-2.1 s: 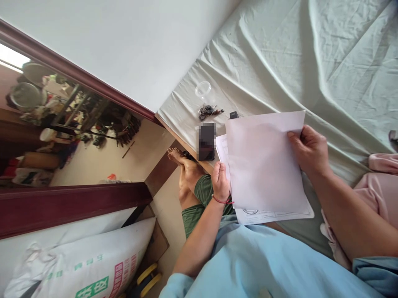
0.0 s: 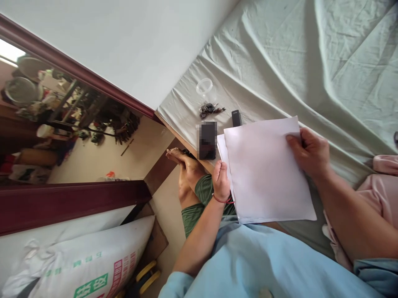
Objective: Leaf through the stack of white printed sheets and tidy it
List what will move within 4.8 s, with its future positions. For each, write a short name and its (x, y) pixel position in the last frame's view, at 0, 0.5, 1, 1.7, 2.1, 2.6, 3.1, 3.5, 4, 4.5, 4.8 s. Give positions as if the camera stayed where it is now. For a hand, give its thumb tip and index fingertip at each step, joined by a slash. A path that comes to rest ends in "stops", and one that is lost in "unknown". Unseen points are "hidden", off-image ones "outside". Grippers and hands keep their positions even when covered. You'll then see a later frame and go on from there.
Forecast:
left hand: (224, 162)/(227, 165) (226, 162)/(229, 167) (226, 162)/(229, 168) stops
right hand: (289, 139)/(301, 148) (285, 141)/(299, 150) (283, 142)/(289, 148) (281, 143)/(286, 149) (283, 141)/(282, 136) (282, 141)/(282, 140) stops

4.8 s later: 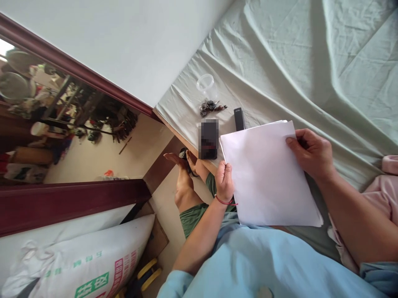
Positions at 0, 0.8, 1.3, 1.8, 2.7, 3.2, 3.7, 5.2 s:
left hand: (229, 163)/(230, 171) (231, 164)/(231, 172) (231, 165)/(232, 172) (233, 165)/(232, 170) (230, 163)/(231, 168) (231, 160)/(228, 159) unknown
right hand: (287, 140)/(288, 140) (291, 137)/(293, 122) (289, 139)/(290, 127) (289, 139)/(289, 128) unknown

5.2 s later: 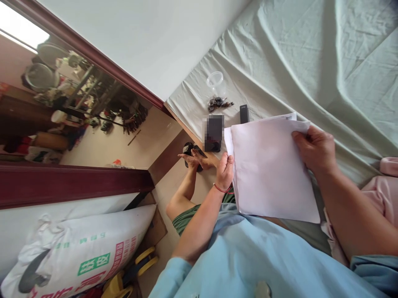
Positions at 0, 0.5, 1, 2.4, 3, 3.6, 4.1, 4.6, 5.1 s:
stack of white printed sheets: (272, 169) (273, 168) (272, 170) (274, 178) (277, 181) (278, 181) (279, 184) (285, 176) (284, 176)
right hand: (295, 133)/(291, 136) (303, 129)/(303, 131) (300, 130)/(298, 129) (289, 129)/(281, 124) (259, 131)/(251, 129) (252, 133)/(249, 136) (252, 133)/(253, 140) (252, 129)/(253, 133) (257, 127)/(241, 125)

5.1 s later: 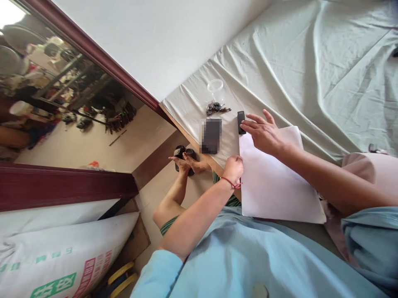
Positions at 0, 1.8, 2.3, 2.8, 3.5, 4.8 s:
stack of white printed sheets: (278, 177) (260, 162) (254, 167) (262, 164) (259, 163) (268, 158)
right hand: (254, 131)/(239, 128) (286, 146)/(284, 146) unknown

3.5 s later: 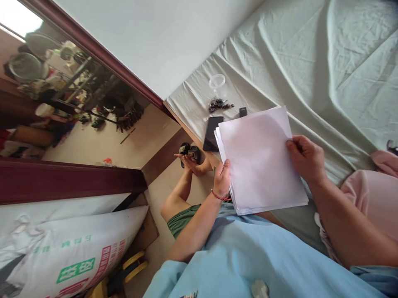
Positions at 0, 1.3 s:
stack of white printed sheets: (261, 161) (270, 156)
right hand: (288, 143)/(285, 142) (312, 131)/(317, 137)

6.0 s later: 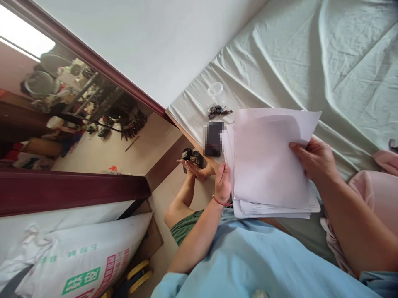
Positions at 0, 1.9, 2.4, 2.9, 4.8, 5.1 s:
stack of white printed sheets: (271, 162) (268, 174) (273, 174) (271, 172) (271, 161) (271, 161)

